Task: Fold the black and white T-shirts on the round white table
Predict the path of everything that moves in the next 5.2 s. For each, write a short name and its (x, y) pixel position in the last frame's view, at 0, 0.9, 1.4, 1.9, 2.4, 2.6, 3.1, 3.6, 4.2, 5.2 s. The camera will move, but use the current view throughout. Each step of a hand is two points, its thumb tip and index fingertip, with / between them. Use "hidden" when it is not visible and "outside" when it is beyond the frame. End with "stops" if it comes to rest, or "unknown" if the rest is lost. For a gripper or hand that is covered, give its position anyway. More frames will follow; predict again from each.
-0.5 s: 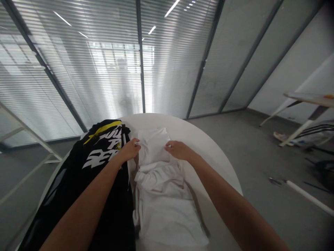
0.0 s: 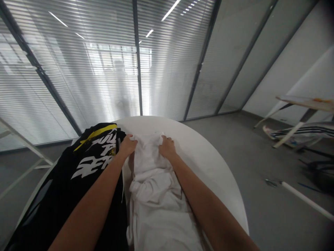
right hand: (162, 146)/(162, 137) (163, 137)/(159, 132) (160, 138)/(164, 134) (163, 136)/(163, 129) (165, 136)/(163, 133) (164, 134)/(165, 132) (160, 137)/(165, 137) (163, 143)/(164, 140) (165, 143)/(163, 137) (160, 145)/(160, 137)

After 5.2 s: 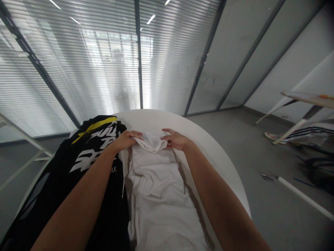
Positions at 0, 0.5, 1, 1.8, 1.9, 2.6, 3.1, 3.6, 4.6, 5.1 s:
white T-shirt: (159, 188) (159, 187) (159, 188) (159, 188) (159, 188) (158, 174) (157, 173) (158, 172) (158, 182) (156, 179)
left hand: (136, 142)/(142, 140) (132, 138)/(137, 143) (137, 136)/(135, 132) (136, 134)/(134, 133) (136, 135)/(134, 132) (133, 120)/(132, 117) (135, 124)/(134, 121) (136, 122)/(135, 120) (140, 145)/(128, 152) (135, 137)/(133, 138)
right hand: (162, 139)/(163, 130) (166, 142)/(161, 134) (163, 135)/(163, 128) (159, 135)/(161, 129) (159, 136)/(161, 129) (165, 122)/(164, 119) (168, 127)/(168, 123) (171, 126)/(171, 125) (165, 142)/(165, 141) (167, 137)/(167, 138)

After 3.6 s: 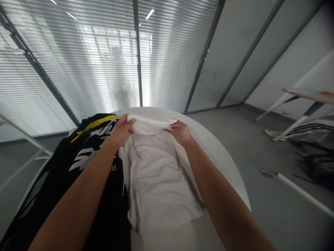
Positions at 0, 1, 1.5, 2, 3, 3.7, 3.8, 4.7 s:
white T-shirt: (158, 171) (158, 181) (157, 177) (158, 176) (156, 163) (159, 125) (158, 139) (153, 149)
left hand: (135, 121)/(135, 118) (139, 144)/(128, 151) (134, 135)/(133, 137) (147, 143)/(142, 135) (145, 136)/(143, 134) (124, 97)/(126, 92) (125, 98)/(126, 94) (128, 134)/(134, 131)
right hand: (171, 124)/(171, 123) (165, 140)/(165, 139) (167, 136)/(167, 136) (159, 146)/(162, 130) (162, 132)/(164, 128) (198, 94)/(194, 91) (195, 95)/(192, 95) (183, 137)/(177, 133)

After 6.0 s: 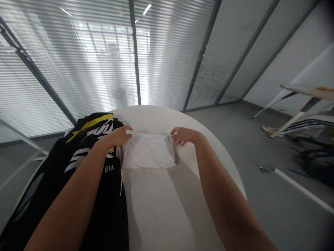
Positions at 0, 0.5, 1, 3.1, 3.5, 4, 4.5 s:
white T-shirt: (149, 151) (150, 150) (149, 150) (185, 139) (200, 135) stops
right hand: (172, 139)/(171, 136) (172, 135)/(170, 132) (162, 133)/(162, 132) (195, 133)/(200, 133) (184, 137)/(185, 128) (186, 135)/(186, 127) (164, 148)/(163, 138)

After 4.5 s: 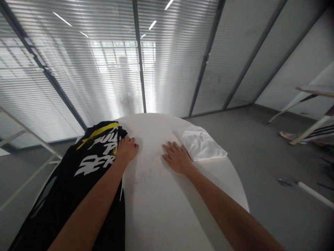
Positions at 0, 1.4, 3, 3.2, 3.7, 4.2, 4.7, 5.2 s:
black T-shirt with white and yellow print: (89, 181) (93, 191) (98, 189) (93, 193) (114, 186) (133, 184) (137, 181) (139, 179)
left hand: (135, 143)/(134, 140) (99, 143)/(97, 146) (89, 142)/(88, 139) (79, 131)/(79, 129) unknown
right hand: (164, 155)/(164, 145) (168, 154)/(165, 147) (141, 148)/(141, 144) (147, 136)/(148, 136) (234, 64)/(218, 77) (189, 124)/(188, 123) (168, 131)/(169, 125) (157, 131)/(159, 121)

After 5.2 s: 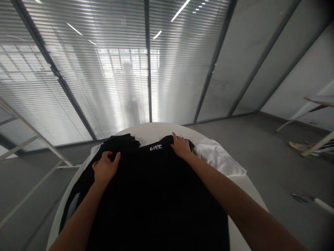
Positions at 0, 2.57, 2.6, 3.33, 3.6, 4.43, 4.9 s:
black T-shirt with white and yellow print: (157, 197) (154, 190) (154, 190) (154, 191) (153, 192) (150, 194) (149, 193)
right hand: (171, 144)/(173, 134) (169, 178)/(164, 167) (169, 178)/(164, 167) (163, 206)/(162, 186) (162, 200)/(160, 197) (148, 163)/(144, 161) (127, 163)/(127, 151)

